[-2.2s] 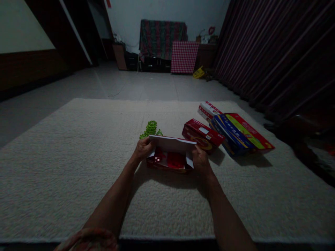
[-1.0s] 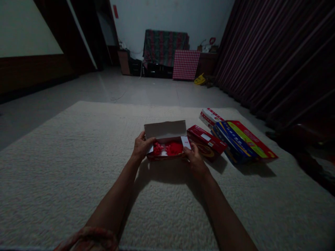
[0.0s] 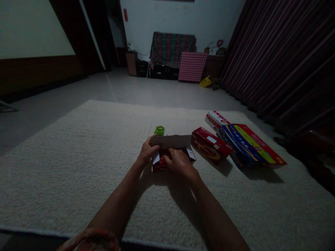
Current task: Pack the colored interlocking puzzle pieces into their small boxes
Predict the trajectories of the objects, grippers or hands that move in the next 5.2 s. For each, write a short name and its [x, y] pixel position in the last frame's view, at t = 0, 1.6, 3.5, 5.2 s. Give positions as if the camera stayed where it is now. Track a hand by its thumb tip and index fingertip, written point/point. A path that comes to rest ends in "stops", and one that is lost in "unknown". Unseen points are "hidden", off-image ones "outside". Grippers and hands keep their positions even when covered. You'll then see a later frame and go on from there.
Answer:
red cardboard box: [173, 153] [164, 135] [161, 130] [159, 125]
bunch of red puzzle pieces: [164, 159] [164, 139] [156, 152] [156, 152]
left hand: [161, 146]/[159, 138] [155, 130]/[152, 130] [151, 128]/[150, 120] [153, 123]/[152, 121]
right hand: [165, 156]/[166, 157] [185, 135]/[181, 136] unknown

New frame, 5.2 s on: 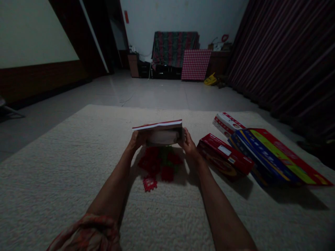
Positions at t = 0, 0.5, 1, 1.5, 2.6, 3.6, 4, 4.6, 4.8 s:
red cardboard box: [160, 134] [157, 135] [170, 148] [202, 196] [203, 205] [198, 202] [195, 198] [205, 196] [215, 185]
left hand: [152, 131]/[151, 128] [143, 129]/[146, 129] [153, 135]/[156, 146] unknown
right hand: [178, 140]/[182, 127] [178, 134]/[176, 133] unknown

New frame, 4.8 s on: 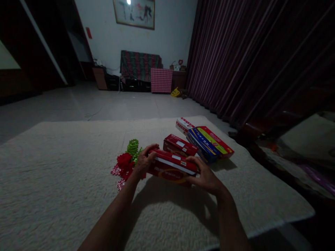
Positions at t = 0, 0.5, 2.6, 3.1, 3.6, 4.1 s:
red cardboard box: [172, 167] hidden [179, 124] stops
red cardboard box: [180, 147] [180, 147] [187, 141] stops
white box with red lettering: [185, 125] [185, 125] [185, 125] [185, 125] [191, 117] [189, 112]
left hand: [155, 151]/[156, 145] [157, 142]/[156, 140] [182, 147]/[175, 138] [188, 156]/[188, 146] [188, 155]/[188, 145] [182, 149]/[183, 139]

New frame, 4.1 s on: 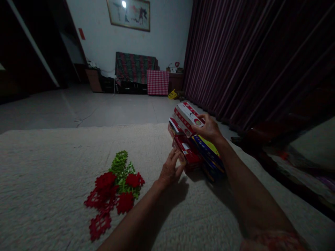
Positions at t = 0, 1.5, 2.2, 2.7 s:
red cardboard box: [187, 153] [187, 164] stops
white box with red lettering: [189, 117] [158, 213] stops
right hand: [194, 126]/[197, 118] [175, 223]/[175, 186] [175, 221]/[173, 187] [175, 213]/[173, 186]

